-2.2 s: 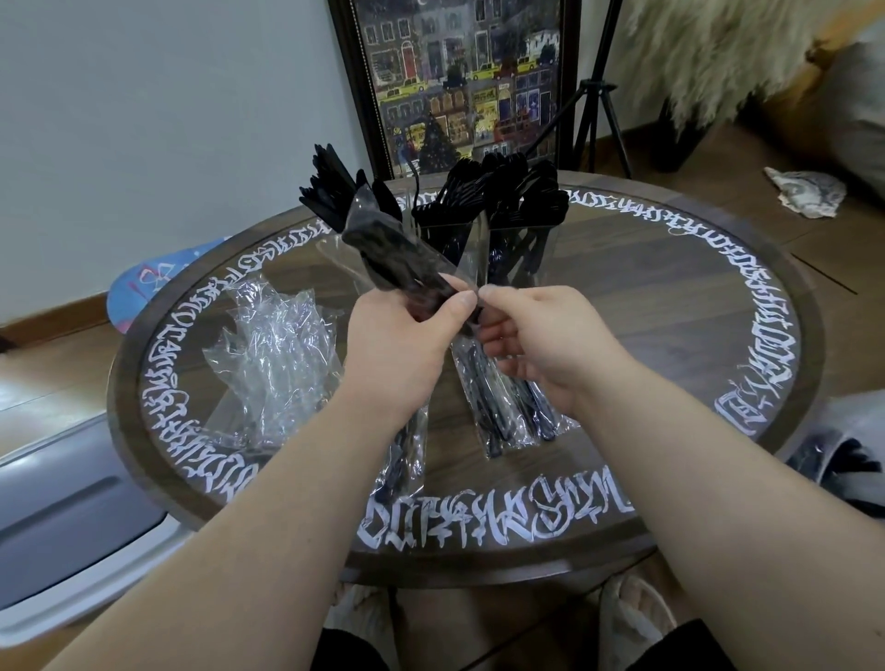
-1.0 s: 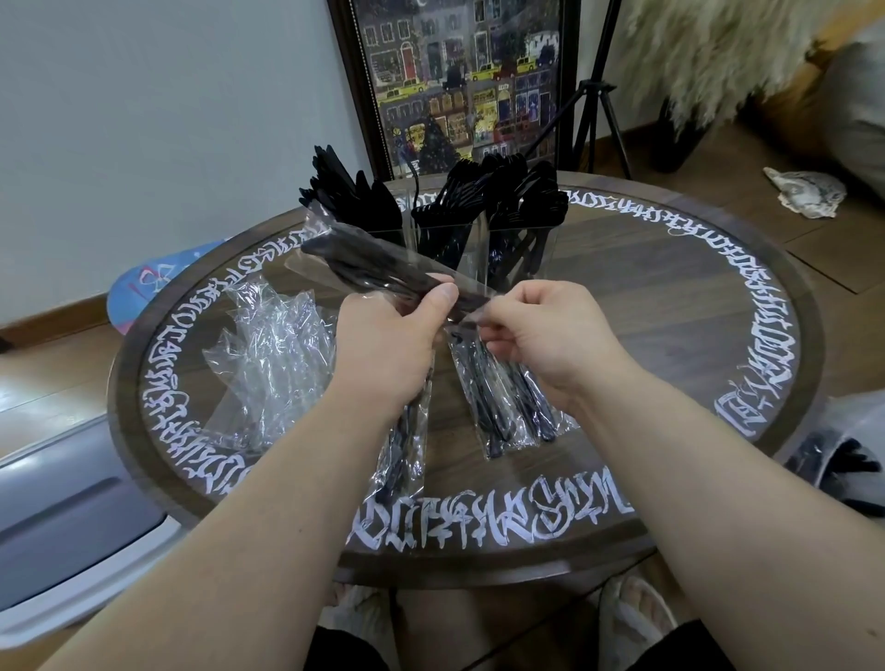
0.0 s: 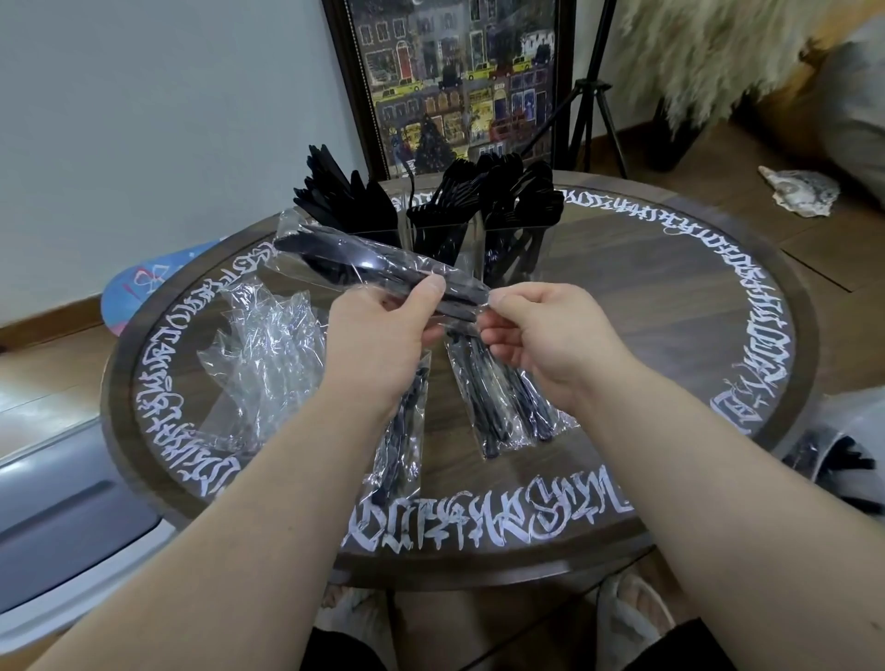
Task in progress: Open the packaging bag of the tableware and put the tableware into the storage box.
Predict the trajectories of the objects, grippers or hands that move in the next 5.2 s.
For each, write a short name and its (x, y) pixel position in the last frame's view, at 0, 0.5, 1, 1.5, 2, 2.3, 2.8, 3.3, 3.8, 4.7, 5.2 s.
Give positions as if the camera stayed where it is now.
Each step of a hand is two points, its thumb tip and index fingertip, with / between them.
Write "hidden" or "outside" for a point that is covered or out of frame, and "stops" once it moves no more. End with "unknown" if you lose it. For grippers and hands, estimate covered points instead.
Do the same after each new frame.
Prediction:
clear plastic cutlery wrapper: (380, 268) (385, 273) (439, 290) (450, 304) (409, 300) (318, 333) (322, 344) (302, 335) (311, 311) stops
black plastic knife: (391, 267) (396, 273) (448, 293) (463, 304) (479, 307) (482, 305) (466, 315) (478, 304) (459, 297) (497, 339) (430, 288)
black plastic fork: hidden hidden hidden hidden (482, 303) (484, 302) (462, 310) (464, 300) (459, 293) (503, 341) (529, 298)
black plastic spoon: hidden hidden hidden hidden (482, 306) (482, 306) (464, 315) (476, 305) (462, 298) (500, 344) (522, 298)
left hand: (438, 277)/(440, 304) (447, 286)/(448, 307) (361, 271)/(361, 270) (369, 287)/(379, 287) (334, 297)/(341, 275) (194, 296)/(220, 274) (419, 377)/(388, 347) (270, 352)/(292, 356) (360, 320)/(374, 337) (503, 311)/(531, 307) (430, 254)/(456, 255)
right hand: (490, 299)/(481, 307) (485, 303)/(484, 305) (514, 305)/(521, 299) (525, 306)/(526, 301) (540, 306)/(543, 300) (544, 307)/(547, 301) (517, 318)/(519, 312) (531, 312)/(535, 304) (522, 314)/(526, 305) (516, 287)/(504, 294) (543, 246)/(522, 234)

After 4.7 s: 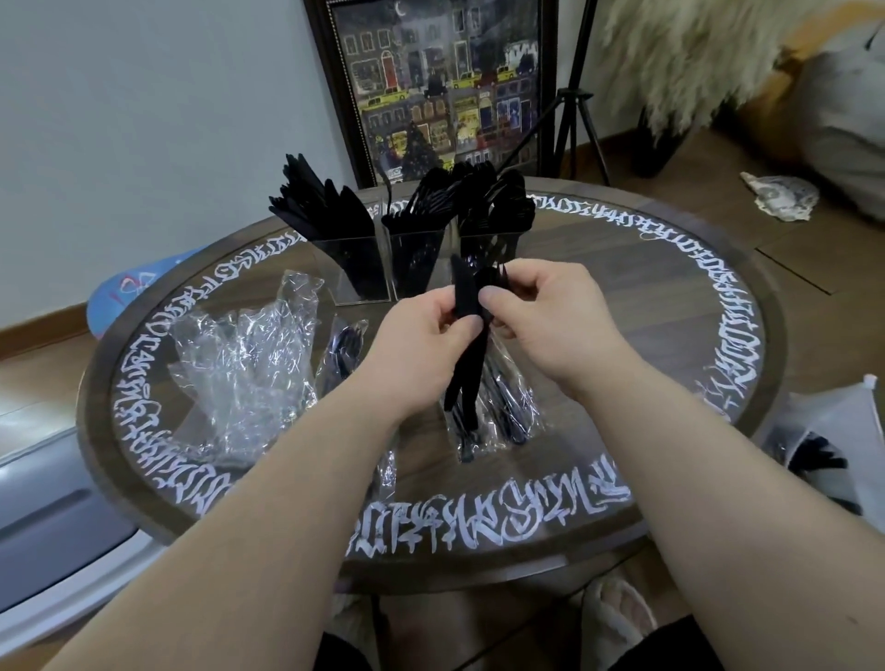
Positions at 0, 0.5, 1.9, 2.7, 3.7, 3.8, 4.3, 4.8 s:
black plastic knife: (467, 343) (399, 294) (347, 240) hidden hidden hidden hidden hidden
black plastic fork: (473, 346) (497, 303) (464, 300) (460, 323) (404, 203) (409, 215) hidden hidden
black plastic spoon: (470, 349) (490, 303) (458, 300) (453, 324) (470, 292) (471, 291) (470, 294) (444, 208)
left hand: (474, 316)/(500, 312) (399, 261)/(424, 262) (337, 218)/(333, 206) (454, 274)/(462, 271) (386, 149)/(390, 147) (392, 165)/(396, 160) (417, 218)/(422, 193) (439, 186)/(447, 180)
right hand: (485, 292)/(472, 300) (510, 252)/(489, 241) (470, 257)/(455, 244) (449, 284)/(471, 288) (491, 257)/(479, 252) (497, 255)/(481, 248) (496, 261)/(500, 259) (500, 256)/(502, 227)

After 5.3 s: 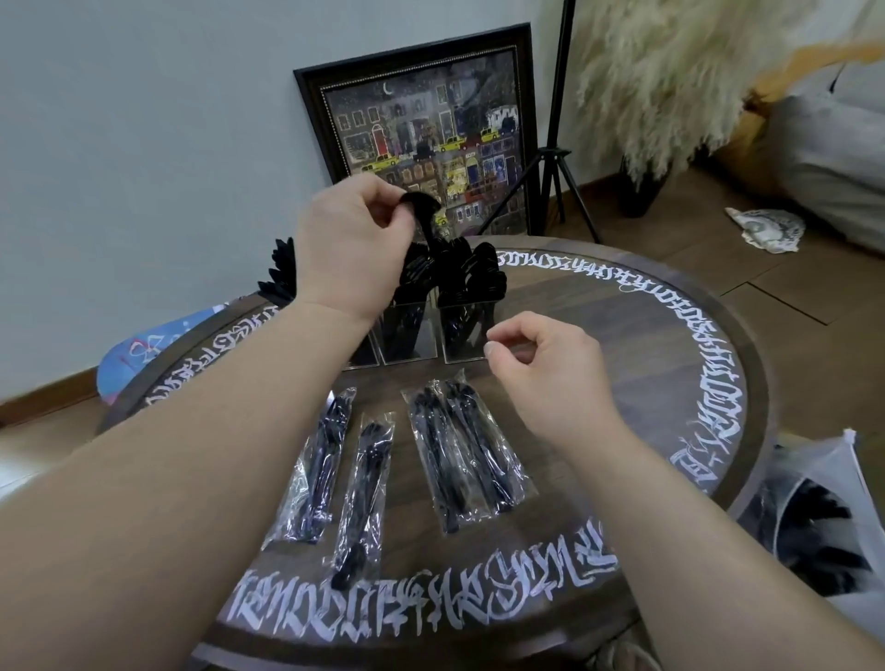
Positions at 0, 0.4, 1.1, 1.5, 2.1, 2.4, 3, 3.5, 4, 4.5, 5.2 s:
black plastic spoon: (434, 242) (451, 286) hidden hidden hidden hidden hidden hidden hidden hidden hidden
clear plastic cutlery wrapper: (488, 443) (488, 443) (488, 443) (488, 443) (484, 439) (484, 419) (407, 384) (349, 369) (337, 368) (335, 361) (346, 358)
left hand: (409, 201)/(414, 207) (426, 246)/(435, 249) (427, 297)/(444, 272) (419, 357)/(414, 303) (459, 487)/(445, 413) (446, 466)/(446, 412) (438, 392)/(443, 412) (403, 383)/(389, 402) (401, 380)/(395, 408) (398, 371)/(397, 394) (409, 368)/(415, 387)
right hand: (491, 342)/(482, 340) (491, 344)/(484, 343) (496, 341)/(486, 341) (492, 370)/(488, 358) (486, 457)/(505, 450) (503, 420)/(504, 431) (461, 396)/(468, 387) (448, 397)/(440, 399) (405, 427)/(418, 419) (426, 405)/(423, 413) (425, 391)/(428, 404)

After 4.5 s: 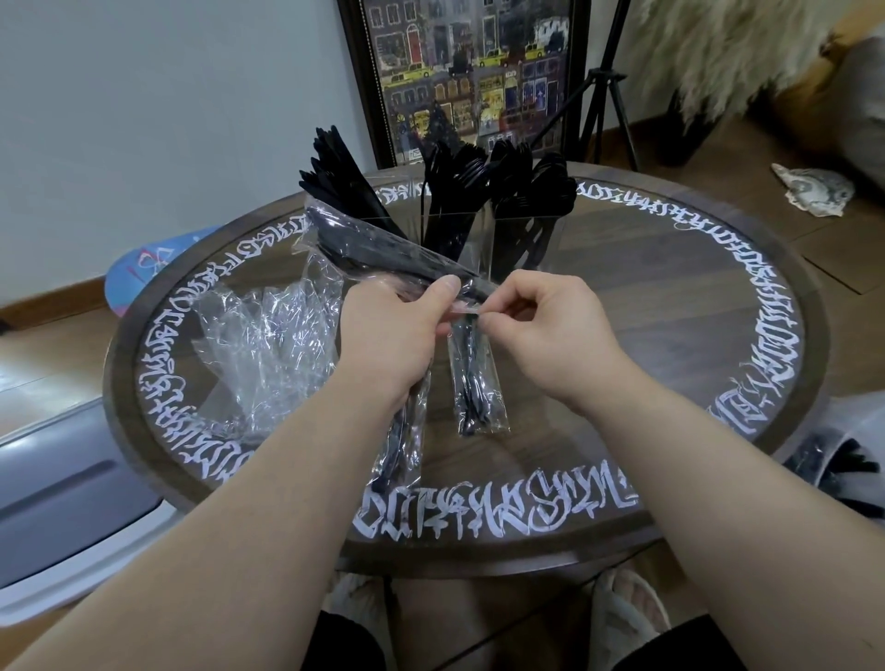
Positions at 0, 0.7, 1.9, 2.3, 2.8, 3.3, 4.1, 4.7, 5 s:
clear plastic cutlery wrapper: (394, 257) (406, 254) (456, 251) (510, 290) (543, 266) (524, 267) (511, 273) (424, 288) (279, 333)
black plastic fork: hidden hidden hidden hidden (541, 268) (518, 269) (489, 276) (258, 261) (146, 270)
black plastic knife: hidden hidden hidden hidden (541, 270) (518, 272) (489, 279) (264, 264) (161, 276)
black plastic spoon: hidden hidden hidden hidden (541, 272) (518, 274) (489, 281) (259, 268) (154, 283)
left hand: (454, 279)/(454, 302) (467, 277)/(474, 295) (477, 293)/(490, 293) (469, 325)/(479, 308) (439, 305)/(454, 308) (439, 296)/(447, 278) (403, 279)/(401, 278) (186, 304)/(182, 290) (88, 337)/(77, 321)
right hand: (482, 317)/(482, 323) (482, 302)/(487, 315) (508, 273)/(513, 245) (534, 264)/(539, 263) (586, 241)/(596, 246) (565, 251)/(573, 250) (585, 265)/(589, 262) (514, 285)/(508, 271) (348, 292)/(335, 287)

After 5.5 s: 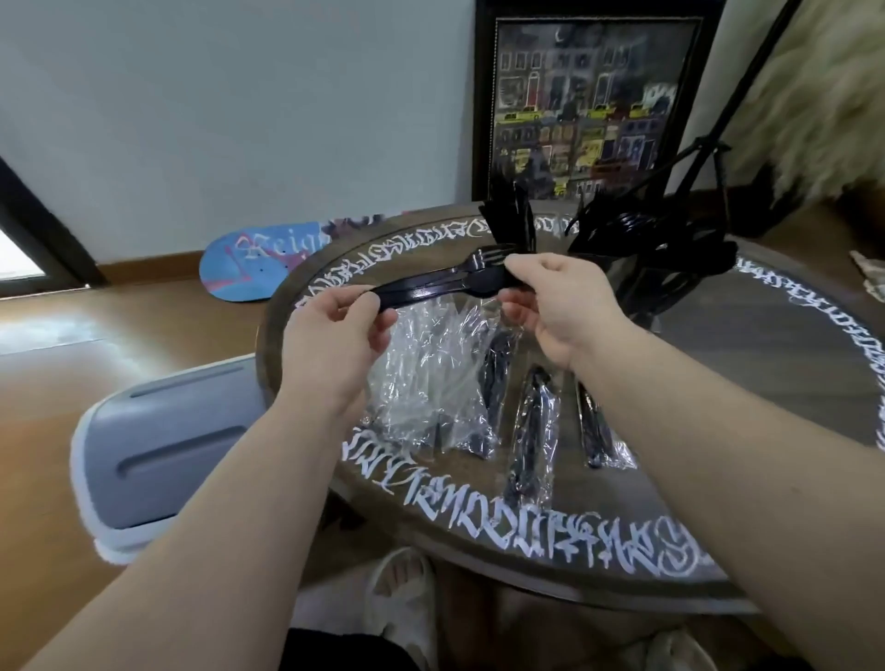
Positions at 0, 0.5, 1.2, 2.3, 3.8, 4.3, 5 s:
black plastic fork: (440, 278) (597, 245) (559, 238) hidden hidden hidden hidden
black plastic knife: (442, 284) (505, 285) (501, 283) (646, 246) hidden hidden hidden
black plastic spoon: (440, 289) (506, 300) (505, 297) (600, 300) (787, 186) (782, 170) (696, 256)
left hand: (372, 298)/(373, 291) (448, 291)/(447, 291) (451, 286)/(459, 287) (536, 294)/(551, 282) (619, 318)/(608, 296) (617, 408)/(592, 340) (616, 404)/(593, 336)
right hand: (505, 265)/(502, 269) (680, 241)/(680, 227) (565, 187)/(557, 183) (732, 240)/(725, 229) outside outside/(863, 103) (733, 214)/(714, 215)

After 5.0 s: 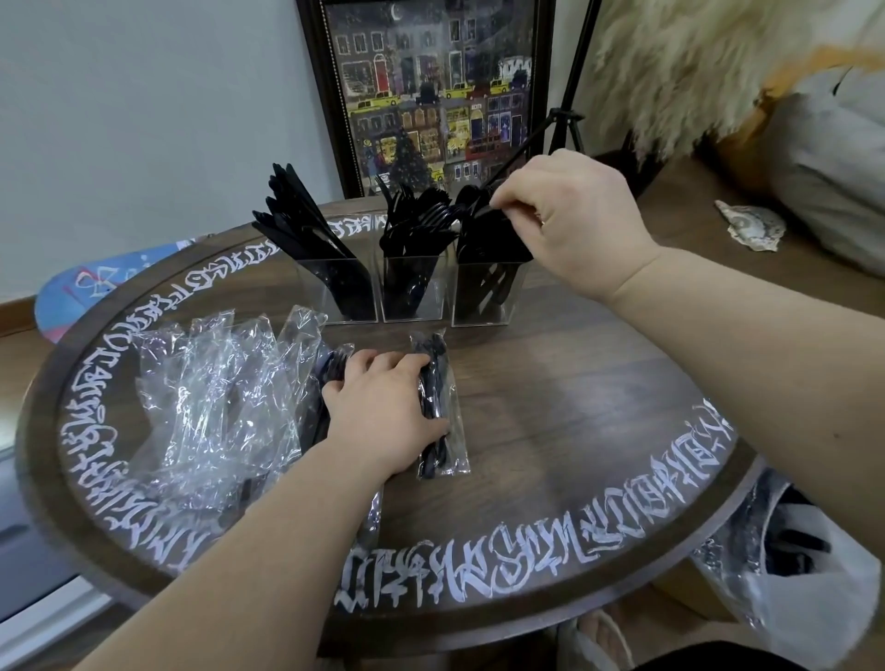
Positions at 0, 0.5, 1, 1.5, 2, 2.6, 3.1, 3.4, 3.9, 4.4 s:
wrapped black cutlery set: (438, 405) (438, 405) (438, 405) (458, 422) (423, 357) (379, 321) (361, 304) (363, 309) (358, 306) (358, 303)
left hand: (452, 411)/(427, 341) (458, 419)/(432, 349) (455, 434)/(449, 373) (459, 439)/(451, 388) (427, 369)/(424, 388) (437, 342)/(432, 354) (431, 326)/(431, 342) (437, 334)/(430, 348) (430, 327)/(424, 338) (428, 329)/(430, 344)
right hand: (509, 201)/(496, 203) (514, 230)/(488, 217) (458, 408)/(463, 414) (466, 425)/(469, 435) (465, 393)/(448, 385) (473, 365)/(486, 362) (456, 366)/(451, 370) (453, 364)/(452, 374) (466, 348)/(472, 342) (480, 342)/(482, 345)

